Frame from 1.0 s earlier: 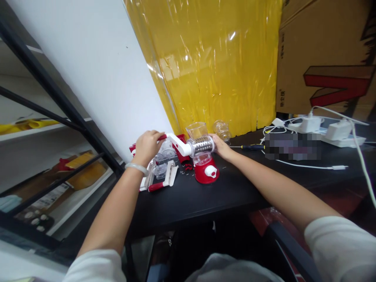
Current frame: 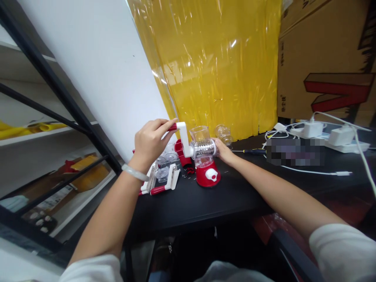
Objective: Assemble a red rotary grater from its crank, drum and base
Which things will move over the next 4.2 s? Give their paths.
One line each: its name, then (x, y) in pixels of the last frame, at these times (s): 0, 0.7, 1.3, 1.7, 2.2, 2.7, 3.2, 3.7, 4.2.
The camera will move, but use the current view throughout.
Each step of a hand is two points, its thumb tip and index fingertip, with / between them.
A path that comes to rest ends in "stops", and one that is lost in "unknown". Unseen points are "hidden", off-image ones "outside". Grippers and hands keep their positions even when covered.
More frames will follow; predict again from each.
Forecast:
red food pusher: (179, 146) (179, 146) (179, 146) (179, 146) (179, 146) (183, 145) (182, 116) (192, 117) (194, 117)
left hand: (174, 131)/(175, 122) (175, 171)/(173, 168) (179, 188)/(175, 181) (172, 188)/(169, 180) (176, 156)/(176, 152) (182, 150)/(182, 150) (176, 121)/(177, 118) (188, 116)/(191, 114) (190, 116)/(193, 114)
right hand: (214, 140)/(207, 140) (214, 141)/(208, 140) (185, 140)/(191, 124) (190, 139)/(197, 131) (191, 142)/(194, 129) (191, 144)/(197, 134) (197, 142)/(192, 126) (195, 124)/(193, 107) (193, 120)/(191, 112)

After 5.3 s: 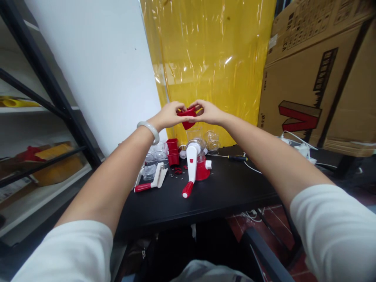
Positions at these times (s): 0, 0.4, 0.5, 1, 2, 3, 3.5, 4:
red rotary grater: (197, 157) (197, 157) (197, 157) (197, 157) (197, 155) (238, 128) (236, 137) hidden
red food pusher: (188, 118) (192, 116) (192, 119) (193, 124) (198, 132) (238, 107) (236, 119) hidden
left hand: (192, 118)/(186, 115) (189, 118)/(190, 116) (188, 120)/(189, 119) (188, 125)/(189, 122) unknown
right hand: (188, 122)/(189, 110) (191, 118)/(197, 117) (191, 120)/(196, 120) (191, 125)/(197, 125) (192, 151)/(193, 147) (233, 122)/(243, 113) (233, 130)/(241, 124) unknown

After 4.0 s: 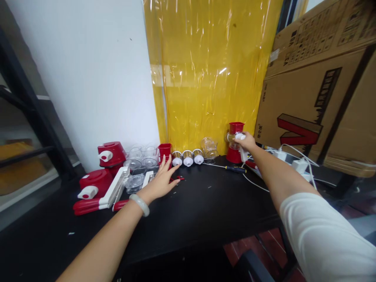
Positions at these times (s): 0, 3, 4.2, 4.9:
white crank with red grip: (145, 180) (145, 180) hidden (153, 176)
left hand: (179, 180)/(180, 165) (201, 230)/(206, 210) (156, 170)/(153, 170) (153, 178)/(148, 177)

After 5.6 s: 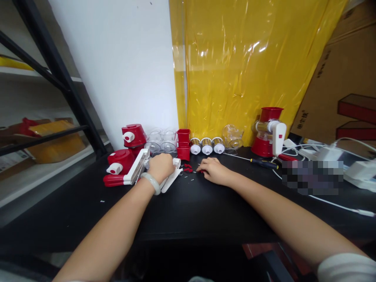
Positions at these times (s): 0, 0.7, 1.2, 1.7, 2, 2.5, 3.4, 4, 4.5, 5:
white crank with red grip: (176, 163) (175, 148) (174, 155) (180, 162) (184, 162) (188, 168) (190, 174) stops
small red latch: (199, 172) (202, 172) (203, 175) (203, 161) (202, 156) (199, 162) (200, 161) (200, 164) (200, 166) hidden
left hand: (173, 165)/(168, 164) (176, 145)/(171, 146) (175, 137)/(183, 142) (187, 144)/(187, 156) (188, 146)/(193, 157) (192, 149)/(196, 164) (199, 153)/(199, 169) (200, 155)/(199, 170) (200, 157)/(199, 172) (200, 158)/(200, 173)
right hand: (204, 172)/(197, 172) (205, 171)/(198, 172) (205, 174)/(204, 173) (203, 163)/(201, 159) (199, 162)/(196, 156) (197, 162)/(196, 160) (197, 162)/(199, 160) (196, 167)/(200, 158) (195, 171)/(199, 148) (196, 171)/(199, 151)

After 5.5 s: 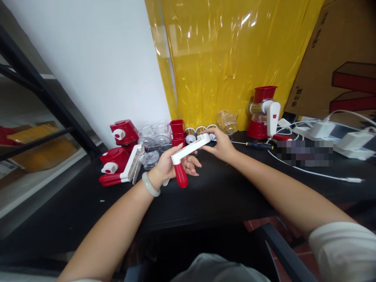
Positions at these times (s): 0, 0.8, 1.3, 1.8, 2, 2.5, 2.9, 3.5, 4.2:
white crank with red grip: (188, 150) (189, 149) (189, 142) (187, 142) (188, 141) (189, 141) (192, 141) stops
small red latch: hidden (191, 139) (188, 134) (185, 134) (189, 135) hidden hidden hidden hidden
left hand: (183, 143)/(197, 155) (193, 146)/(195, 149) (197, 151)/(192, 147) (196, 148)/(189, 145) (197, 149)/(191, 146) (194, 154)/(191, 146) stops
right hand: (200, 147)/(202, 134) (225, 164)/(223, 155) (229, 168)/(228, 164) (219, 156)/(217, 155) (208, 148)/(208, 145) (197, 146)/(195, 146) (195, 148)/(200, 143) stops

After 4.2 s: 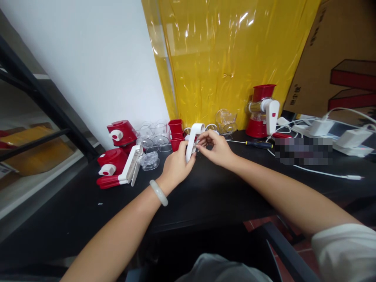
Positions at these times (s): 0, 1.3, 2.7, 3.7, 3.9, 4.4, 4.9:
white crank with red grip: (192, 141) (193, 141) (195, 142) (155, 129) (157, 129) (154, 131) (177, 136)
small red latch: hidden hidden (198, 140) (154, 124) (156, 124) (153, 125) (179, 133)
white crank cover plate: hidden hidden hidden (166, 182) (168, 181) (181, 141) (193, 139)
left hand: (194, 155)/(191, 146) (196, 156)/(193, 148) (199, 157)/(195, 150) (157, 131)/(156, 134) (159, 131)/(158, 135) (156, 130)/(158, 137) (183, 141)/(181, 133)
right hand: (195, 147)/(199, 141) (196, 146)/(209, 125) (196, 147)/(202, 136) (156, 174)/(165, 158) (160, 175)/(166, 159) (181, 150)/(180, 144) (189, 146)/(188, 135)

